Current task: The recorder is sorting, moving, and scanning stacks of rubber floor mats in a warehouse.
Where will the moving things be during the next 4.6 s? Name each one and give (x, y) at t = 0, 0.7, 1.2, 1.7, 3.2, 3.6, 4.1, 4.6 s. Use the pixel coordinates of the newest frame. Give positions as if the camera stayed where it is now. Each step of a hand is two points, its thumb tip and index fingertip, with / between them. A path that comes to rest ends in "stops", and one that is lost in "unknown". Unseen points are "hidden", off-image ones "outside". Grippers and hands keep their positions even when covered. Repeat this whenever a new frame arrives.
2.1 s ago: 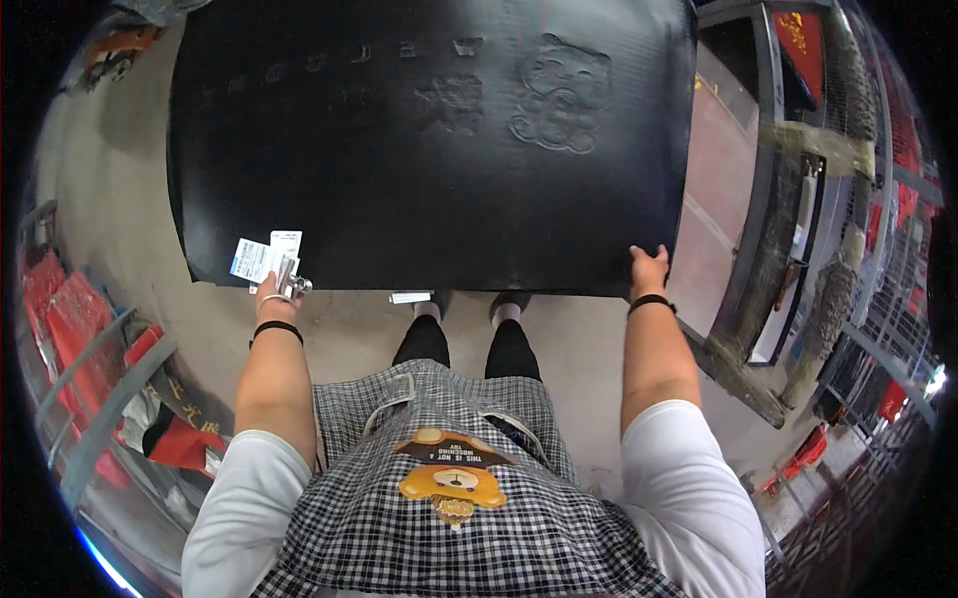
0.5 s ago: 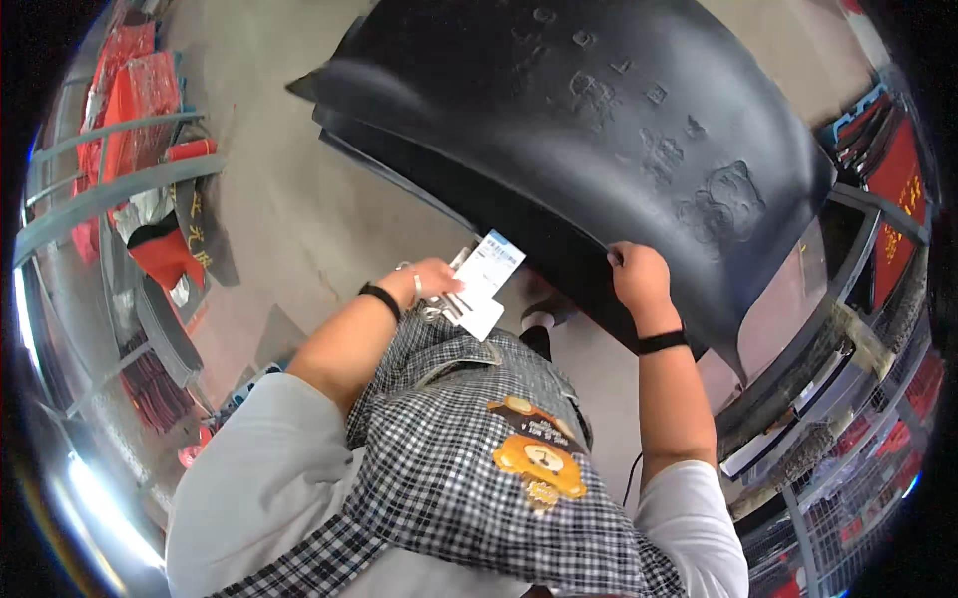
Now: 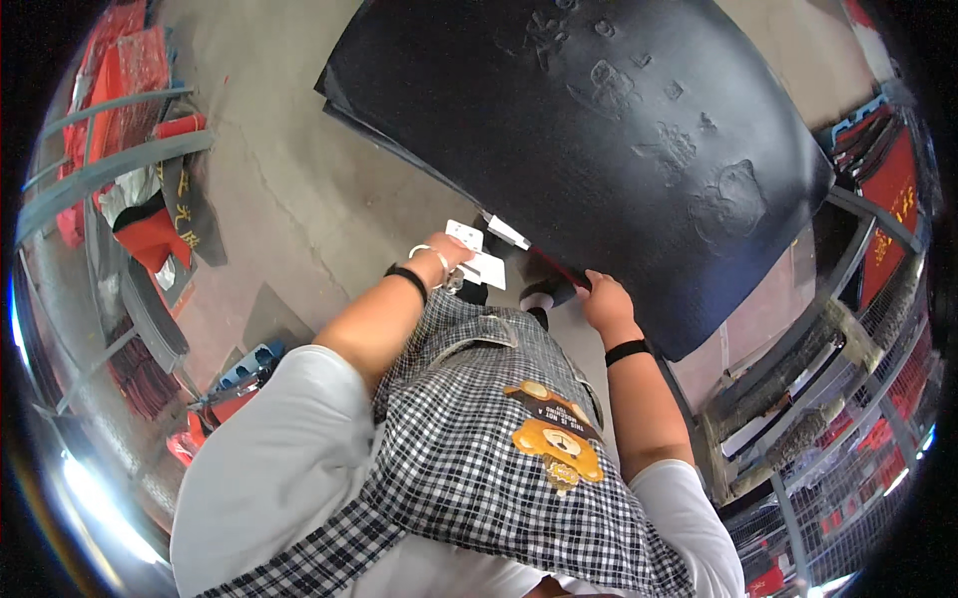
large black embossed mat: (591, 149) (245, 277) stops
bunch of shipping labels with metal clip: (473, 257) (592, 240) (580, 251) (575, 246) (634, 286) (713, 309) (742, 297) (740, 327)
metal platform cart: (801, 359) (801, 359) (801, 359) (801, 359) (318, 171) (366, 199) (400, 246) (403, 247)
left hand: (475, 253)/(469, 255) (568, 248)/(571, 212) (558, 253)/(564, 234) (552, 245)/(562, 229) (346, 204)/(344, 210) (352, 232)/(342, 241) (376, 309)/(361, 316) (378, 342)/(364, 348)
right hand: (587, 288)/(592, 271) (631, 268)/(620, 248) (615, 284)/(608, 255) (612, 277)/(609, 248) (642, 305)/(636, 301) (713, 327)/(709, 321) (740, 311)/(738, 303) (737, 338)/(737, 329)

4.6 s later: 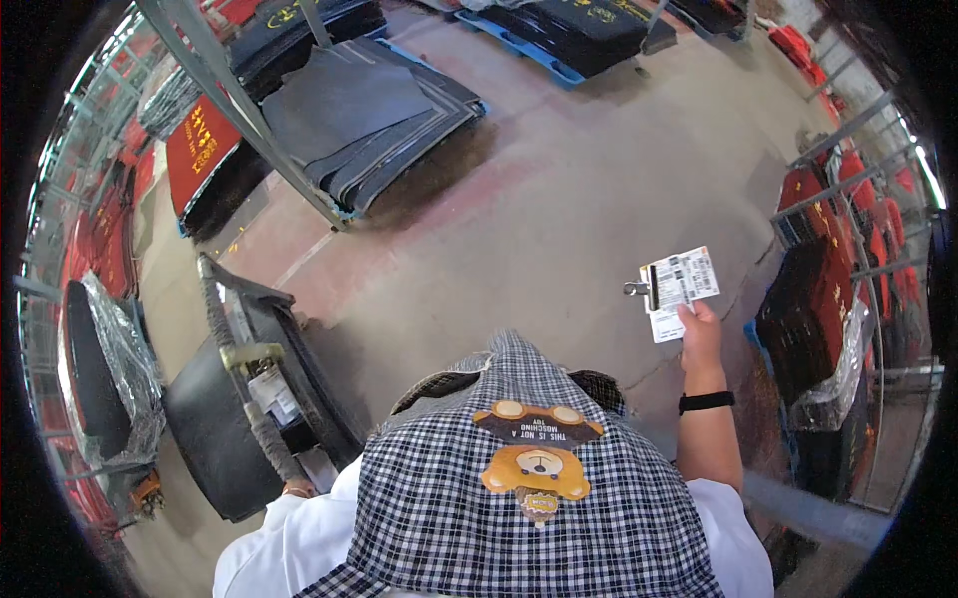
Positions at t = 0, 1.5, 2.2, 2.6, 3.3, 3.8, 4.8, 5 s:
bunch of shipping labels with metal clip: (677, 289) (759, 252) (754, 187) (763, 178) (764, 145) (774, 117) hidden hidden
metal platform cart: (269, 389) (363, 279) (463, 177) (518, 125) (556, 96) (613, 56) hidden hidden
left hand: (315, 465)/(310, 472) (378, 339)/(357, 346) (470, 248)/(462, 261) (516, 193)/(511, 202) (561, 160)/(558, 163) (606, 102)/(592, 111) outside unknown
right hand: (677, 307)/(673, 292) (758, 268)/(755, 261) (757, 199)/(753, 193) (763, 189)/(760, 184) (766, 153)/(763, 149) (776, 125)/(772, 122) unknown

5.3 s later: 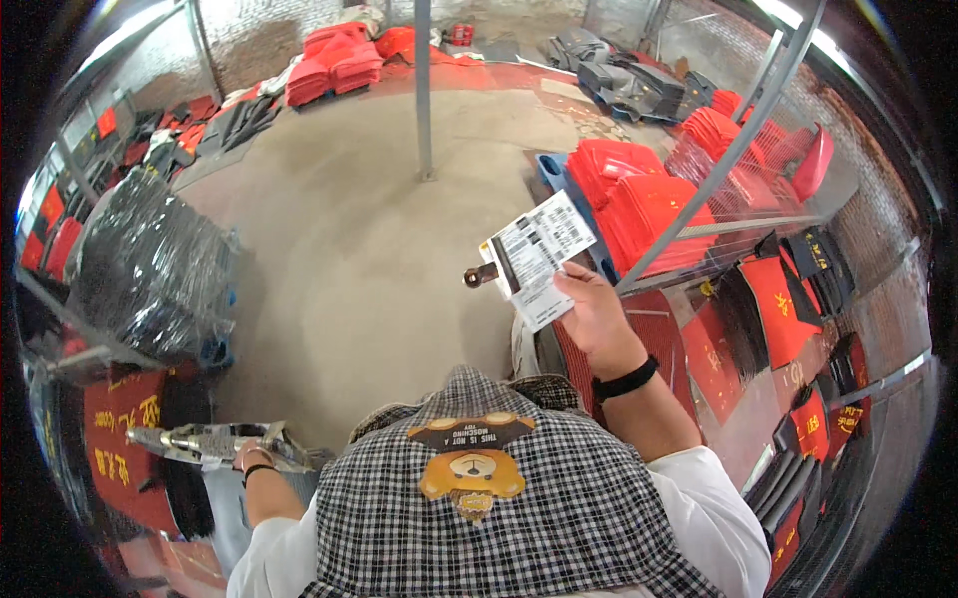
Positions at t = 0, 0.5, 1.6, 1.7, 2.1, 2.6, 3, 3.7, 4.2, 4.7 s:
bunch of shipping labels with metal clip: (536, 254) (658, 136) (644, 86) (668, 99) (681, 92) (661, 74) (672, 77) (663, 58) (656, 46) (657, 42)
metal platform cart: (217, 446) (541, 160) stops
gray mat with gold lettering: (647, 82) (647, 82) (647, 82) (647, 82) (647, 82) (647, 82) (647, 82) (647, 82) (647, 82) (690, 51)
single white shipping label: hidden hidden hidden hidden (684, 95) (671, 79) (674, 73) (663, 54) (655, 42) (654, 40)
left hand: (269, 454)/(258, 451) (657, 137)/(646, 123) (644, 91)/(644, 89) (668, 103)/(668, 103) (682, 95)/(681, 95) (663, 75)/(661, 76) (671, 74)/(670, 76) (618, 83)/(616, 85) (656, 44)/(653, 45) (661, 44)/(660, 45)
right hand: (557, 276)/(543, 262) (665, 142)/(659, 142) (651, 90)/(650, 87) (674, 101)/(674, 99) (687, 96)/(688, 97) (674, 80)/(674, 81) (678, 75)/(676, 75) (676, 79)/(675, 80) (684, 67)/(682, 67) (693, 63)/(691, 66)

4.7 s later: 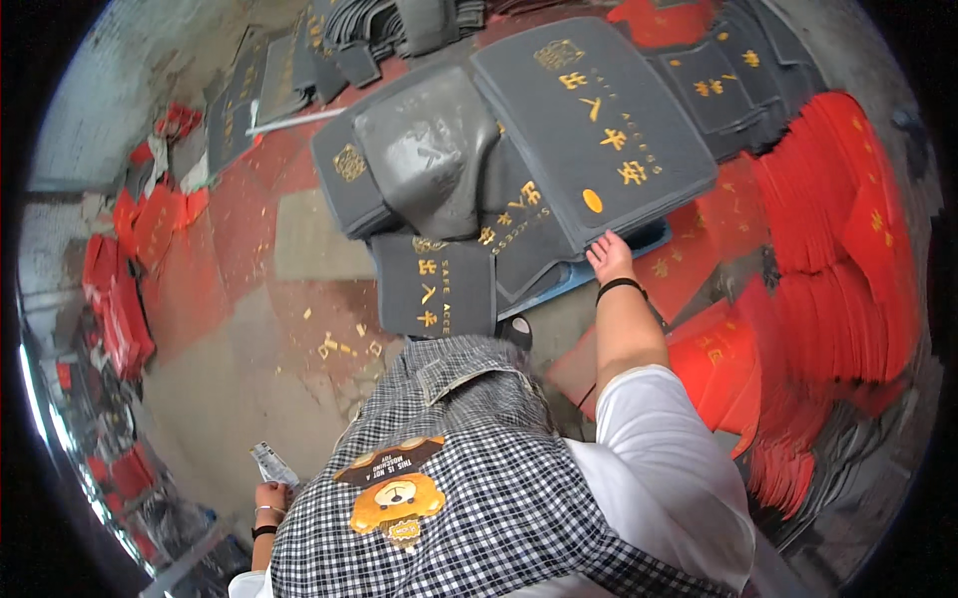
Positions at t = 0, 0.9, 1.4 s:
bunch of shipping labels with metal clip: (274, 469) outside outside
gray mat with gold lettering: (594, 127) hidden outside
single white shipping label: (265, 454) outside outside
left hand: (287, 487)/(287, 490) outside outside

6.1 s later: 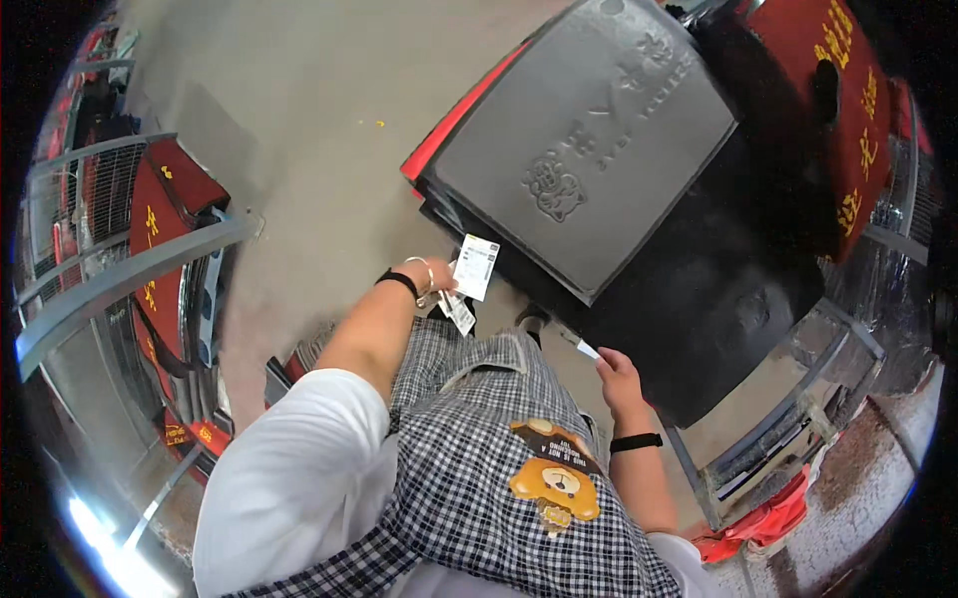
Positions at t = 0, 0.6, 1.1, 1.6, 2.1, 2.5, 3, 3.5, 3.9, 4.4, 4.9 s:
bunch of shipping labels with metal clip: (457, 309) (556, 174) (671, 190) (670, 180) (780, 227) (851, 340) (856, 358) (849, 365) (854, 383) (856, 404) (852, 396)
red mat with gold lettering: (753, 560) (753, 560) (753, 560) (753, 560) (753, 560) (753, 560) (753, 560) (753, 560) (753, 560) (821, 516) (827, 508)
single white shipping label: (476, 266) (555, 166) (580, 170) (597, 174) stops
single white shipping label: hidden hidden (672, 180) (673, 171) (783, 221) (864, 341) (862, 348) (854, 357) (858, 375) (859, 398) (853, 390)
left hand: (456, 287)/(446, 290) (551, 162)/(542, 162) (666, 188)/(666, 177) (670, 181)/(667, 160) (778, 238)/(778, 238) (850, 337)/(850, 337) (859, 347)/(857, 350) (853, 354)/(850, 357) (859, 372)/(856, 374) (862, 396)/(858, 397) (856, 388)/(853, 388)
right hand: (601, 362)/(603, 353) (614, 208)/(616, 207) (679, 197)/(676, 196) (677, 187)/(677, 185) (787, 233)/(786, 232) (863, 341)/(862, 339) (861, 375)/(859, 376) (830, 454)/(829, 452) (820, 491)/(818, 489) (811, 519)/(804, 518) (818, 516)/(816, 514)

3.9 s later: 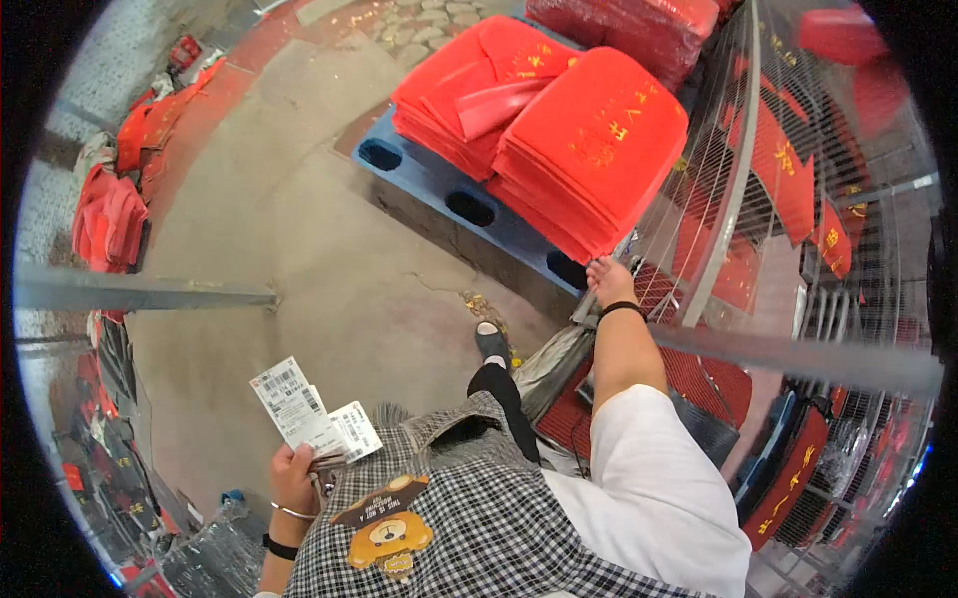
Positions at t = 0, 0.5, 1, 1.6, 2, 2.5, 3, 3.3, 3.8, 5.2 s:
bunch of shipping labels with metal clip: (347, 435) (383, 347) (359, 367) (268, 433) (304, 583) outside outside outside outside outside
red mat with gold lettering: (602, 132) (599, 124) (584, 114) (474, 157) (262, 584) outside outside outside outside outside
single white shipping label: (292, 401) (339, 316) (323, 337) (278, 415) hidden hidden hidden hidden hidden outside
left hand: (300, 444)/(311, 437) (343, 346)/(353, 349) (324, 364)/(331, 371) (282, 456)/(286, 457) outside/(319, 592) outside outside outside outside outside
right hand: (607, 258)/(598, 261) (637, 208)/(624, 212) (631, 181)/(624, 187) (381, 265)/(383, 243) outside outside outside outside outside outside

